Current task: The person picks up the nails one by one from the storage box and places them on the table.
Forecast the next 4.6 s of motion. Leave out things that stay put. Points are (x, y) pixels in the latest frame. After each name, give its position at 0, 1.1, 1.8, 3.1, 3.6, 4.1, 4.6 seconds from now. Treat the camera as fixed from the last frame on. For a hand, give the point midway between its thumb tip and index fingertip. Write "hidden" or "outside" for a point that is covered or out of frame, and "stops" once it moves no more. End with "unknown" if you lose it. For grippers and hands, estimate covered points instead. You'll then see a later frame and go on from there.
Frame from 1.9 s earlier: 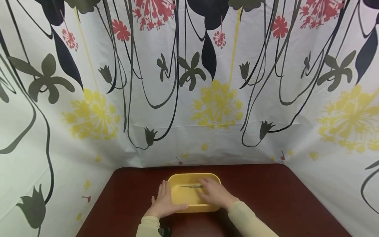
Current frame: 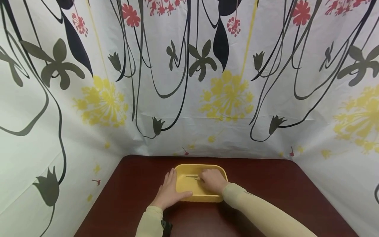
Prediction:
thin metal nail: hidden (214, 171) (226, 169) (250, 176) (252, 183) stops
right hand: (206, 181) (218, 174) (233, 171) (258, 178) (261, 186) (261, 187) (260, 183)

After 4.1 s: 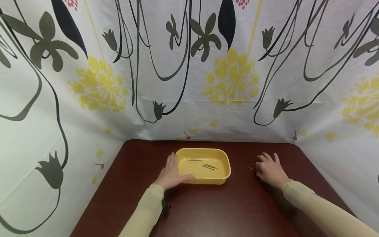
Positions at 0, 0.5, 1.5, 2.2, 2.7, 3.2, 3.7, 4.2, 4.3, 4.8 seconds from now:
right hand: (262, 172) (262, 169) (238, 147) (212, 154) (205, 164) (204, 169) (204, 167) (206, 166) (207, 167) (209, 168)

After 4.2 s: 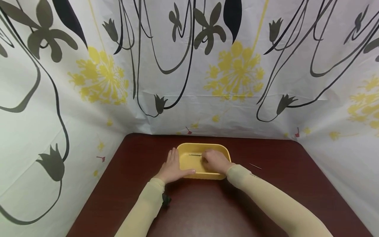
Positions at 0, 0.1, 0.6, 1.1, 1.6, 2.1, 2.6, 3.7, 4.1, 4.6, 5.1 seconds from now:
thin metal nail: hidden hidden hidden hidden hidden (211, 155) (225, 153) (244, 150) (246, 157) stops
right hand: (207, 162) (208, 162) (210, 163) (210, 163) (211, 158) (217, 158) (230, 154) (250, 154) (252, 160) (251, 161) (249, 161)

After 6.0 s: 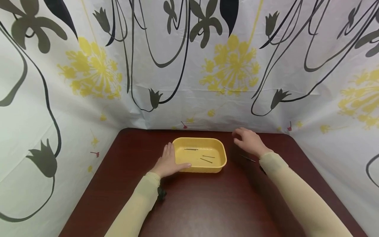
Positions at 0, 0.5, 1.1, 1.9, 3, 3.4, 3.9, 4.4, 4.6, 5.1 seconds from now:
thin metal nail: (208, 157) (208, 157) (208, 157) hidden hidden hidden (204, 153) (207, 154) (210, 153) (217, 152)
right hand: (236, 138) (222, 135) (208, 145) (205, 161) (207, 161) (206, 159) (207, 157) (210, 156) (212, 155) (220, 154)

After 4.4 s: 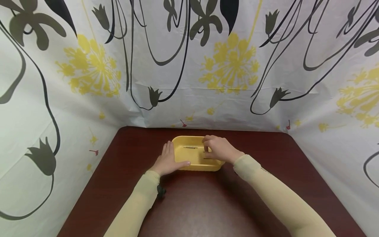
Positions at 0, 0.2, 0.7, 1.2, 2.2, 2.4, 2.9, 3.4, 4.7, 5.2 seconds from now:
thin metal nail: (207, 152) (209, 151) (216, 151) (224, 150) (238, 152) (240, 155) (241, 163) (241, 166) stops
right hand: (209, 154) (212, 154) (220, 153) (228, 152) (242, 154) (244, 157) (245, 164) (244, 167) (240, 153) (226, 147)

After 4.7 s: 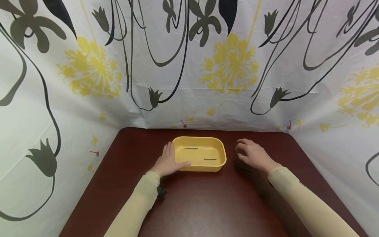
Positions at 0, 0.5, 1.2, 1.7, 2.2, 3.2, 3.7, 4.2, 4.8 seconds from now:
right hand: (240, 153) (226, 147) (209, 155) (205, 160) (206, 163) (208, 164) (207, 161) (209, 159) (216, 155)

